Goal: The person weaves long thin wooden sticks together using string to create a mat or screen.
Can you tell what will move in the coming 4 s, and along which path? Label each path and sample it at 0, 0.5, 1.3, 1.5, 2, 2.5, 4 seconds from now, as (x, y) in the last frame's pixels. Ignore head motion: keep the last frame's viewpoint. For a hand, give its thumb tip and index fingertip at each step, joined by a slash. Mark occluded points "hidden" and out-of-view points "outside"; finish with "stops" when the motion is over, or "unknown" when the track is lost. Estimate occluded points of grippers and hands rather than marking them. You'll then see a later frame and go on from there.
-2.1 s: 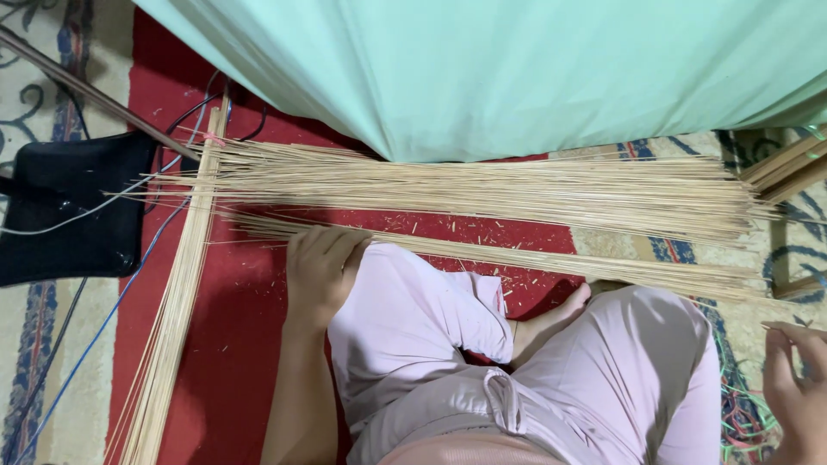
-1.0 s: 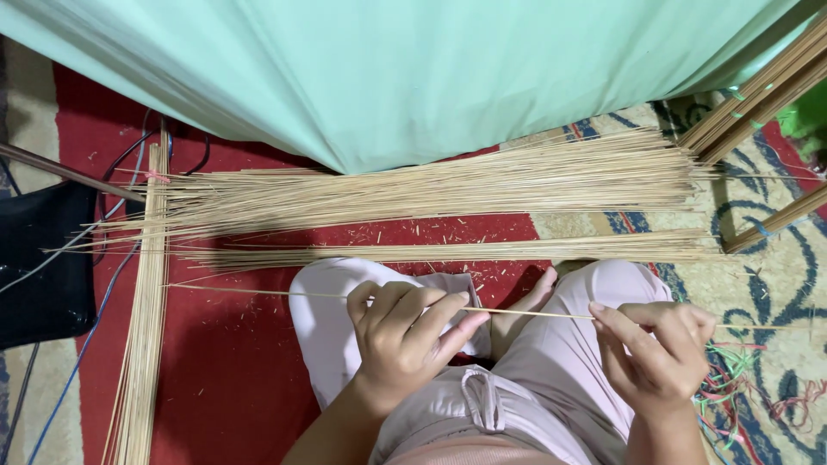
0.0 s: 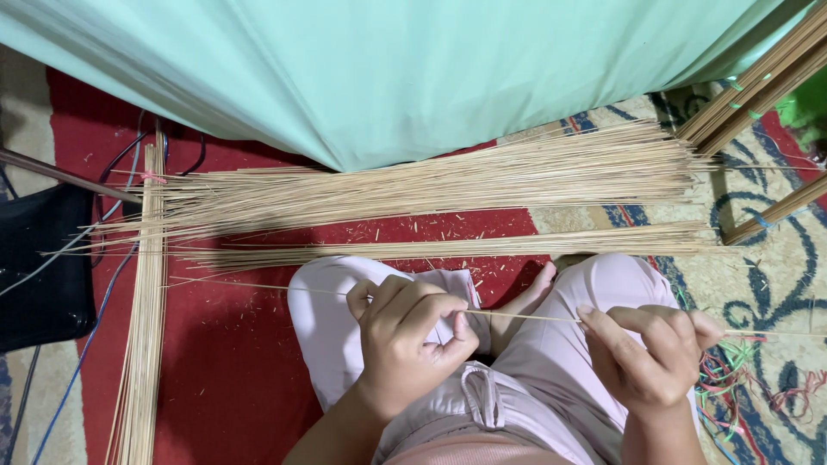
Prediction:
thin wooden stick: (514, 315) (513, 317) (514, 313) (512, 310) (514, 307) (502, 265) (452, 245)
left hand: (454, 311)/(459, 314) (453, 315)/(455, 318) (479, 307)/(468, 308) (458, 303)/(461, 303) (483, 309)/(483, 300) (307, 286)/(316, 280) (391, 253)/(396, 250)
right hand: (595, 318)/(587, 310) (595, 318)/(587, 313) (602, 309)/(588, 310) (596, 311)/(586, 307) (570, 311)/(566, 298) (674, 290)/(671, 286) (510, 243)/(507, 239)

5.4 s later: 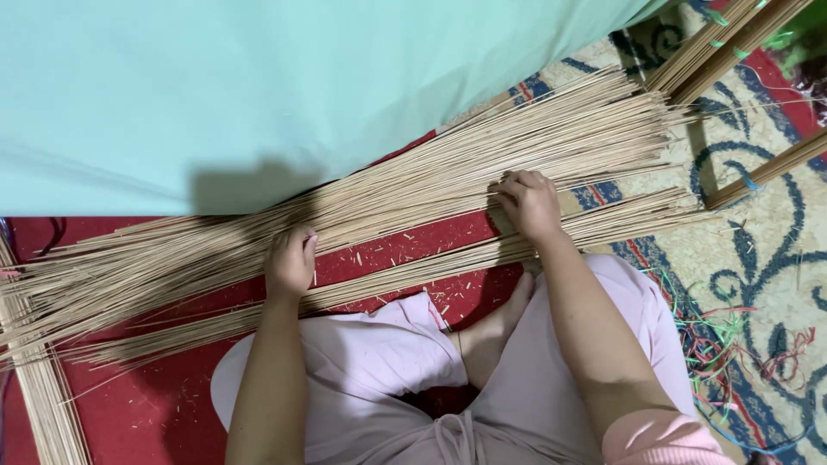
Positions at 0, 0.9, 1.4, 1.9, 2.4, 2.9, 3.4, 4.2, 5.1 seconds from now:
long thin wooden stick: (407, 216) (319, 379) outside outside outside outside outside outside (371, 451)
left hand: (315, 238)/(310, 236) (236, 383)/(236, 386) (338, 454)/(326, 454) outside outside outside outside outside outside
right hand: (497, 199)/(499, 192) (545, 347)/(541, 330) (539, 424)/(525, 398) (496, 448)/(473, 436) (595, 399)/(586, 400) (517, 433)/(510, 426) (516, 440)/(519, 435) (554, 460)/(535, 443) (583, 417)/(568, 410)

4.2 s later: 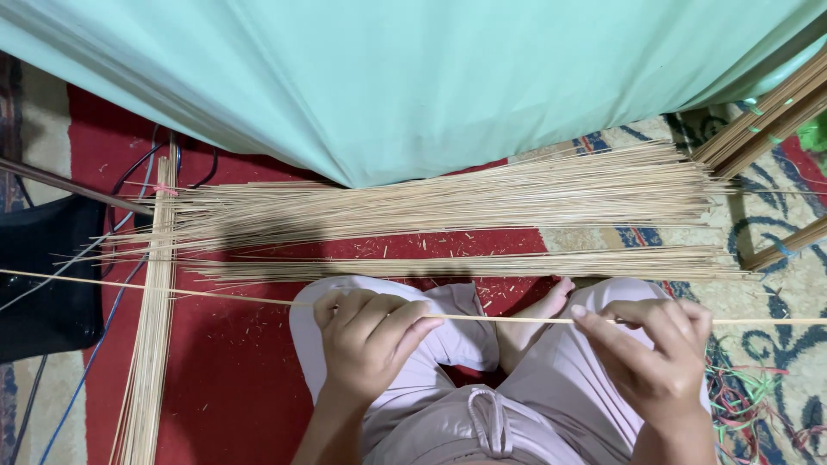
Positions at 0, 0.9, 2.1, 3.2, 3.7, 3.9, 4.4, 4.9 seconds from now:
long thin wooden stick: (446, 316) (449, 311) (488, 319) (489, 319) (487, 301) (497, 315) (506, 279) (457, 252)
left hand: (440, 312)/(421, 315) (394, 307)/(385, 307) (452, 314)/(448, 312) (459, 313)/(455, 310) (378, 302)/(378, 301) (447, 340)/(431, 304) (290, 288)/(275, 314) (380, 254)/(374, 257)
right hand: (590, 331)/(578, 313) (615, 323)/(604, 313) (545, 324)/(537, 314) (541, 334)/(526, 317) (598, 317)/(579, 303) (534, 329)/(518, 310) (599, 292)/(590, 277) (561, 262)/(557, 256)

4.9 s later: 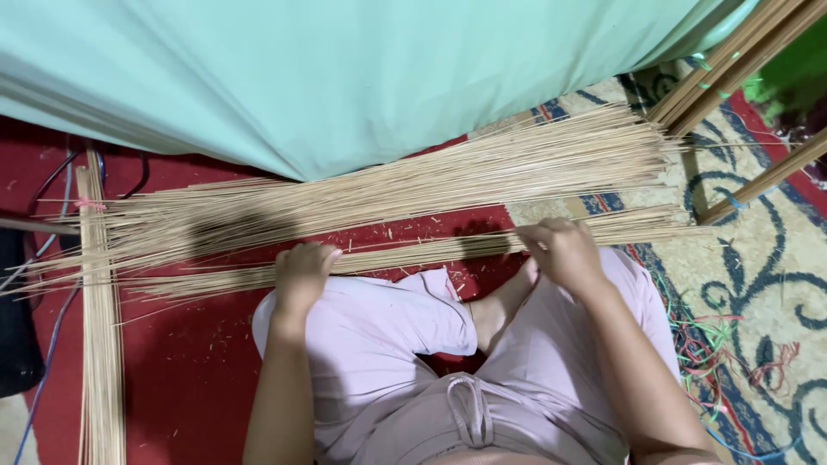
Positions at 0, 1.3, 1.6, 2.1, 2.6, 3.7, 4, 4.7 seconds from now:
long thin wooden stick: (420, 242) (399, 218) (416, 188) (418, 168) (458, 199) (430, 212) (436, 212) (413, 225)
left hand: (340, 252)/(335, 255) (369, 222)/(367, 220) (326, 201)/(326, 197) (246, 190)/(250, 189) (329, 231)/(325, 227) (375, 214)/(363, 219) (356, 225)/(340, 238) (405, 230)/(403, 228)
right hand: (525, 241)/(521, 235) (439, 220)/(439, 203) (485, 184)/(491, 186) (619, 143)/(588, 146) (611, 188)/(603, 181) (502, 206)/(490, 199) (527, 203)/(523, 203) (506, 215)/(502, 213)

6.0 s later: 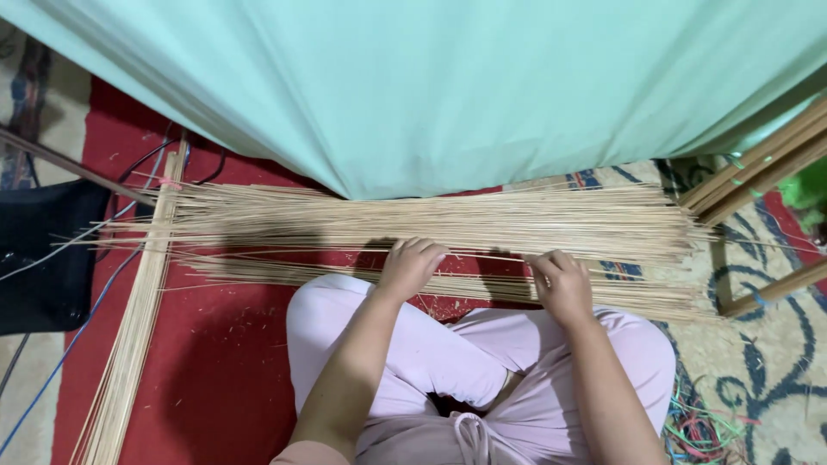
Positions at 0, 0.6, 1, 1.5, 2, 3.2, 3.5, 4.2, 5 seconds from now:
left hand: (444, 257)/(443, 254) (441, 255)/(436, 257) (449, 258)/(444, 258) (452, 258)/(440, 261) (448, 260)/(439, 263) (445, 261)/(441, 262) (444, 262)/(442, 262) (426, 249)/(433, 249) (435, 264)/(434, 260)
right hand: (534, 268)/(527, 264) (520, 267)/(513, 263) (501, 264)/(499, 262) (498, 261)/(491, 256) (494, 263)/(489, 259) (492, 263)/(490, 260) (493, 264)/(490, 260) (503, 271)/(492, 263) (502, 277)/(491, 268)

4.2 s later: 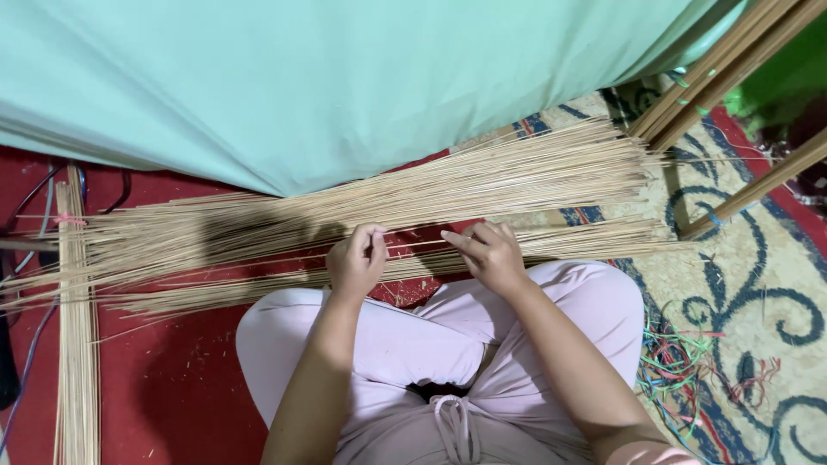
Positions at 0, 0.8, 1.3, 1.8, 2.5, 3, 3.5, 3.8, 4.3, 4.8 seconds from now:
long thin wooden stick: (411, 244) (414, 244) (379, 242) hidden hidden hidden hidden hidden hidden hidden
small loose bundle of wooden sticks: (403, 267) (403, 267) (403, 267) (412, 263) (429, 255) (432, 255) (427, 256) stops
left hand: (376, 236)/(382, 236) (390, 249)/(389, 245) (230, 259)/(224, 270) (416, 279)/(407, 248) (404, 262)/(406, 254) stops
right hand: (461, 243)/(448, 238) (463, 247)/(450, 241) (526, 228)/(520, 222) (459, 258)/(451, 252) (473, 256)/(466, 242) (475, 254)/(466, 241) (481, 253)/(466, 239) (477, 254)/(465, 238) stops

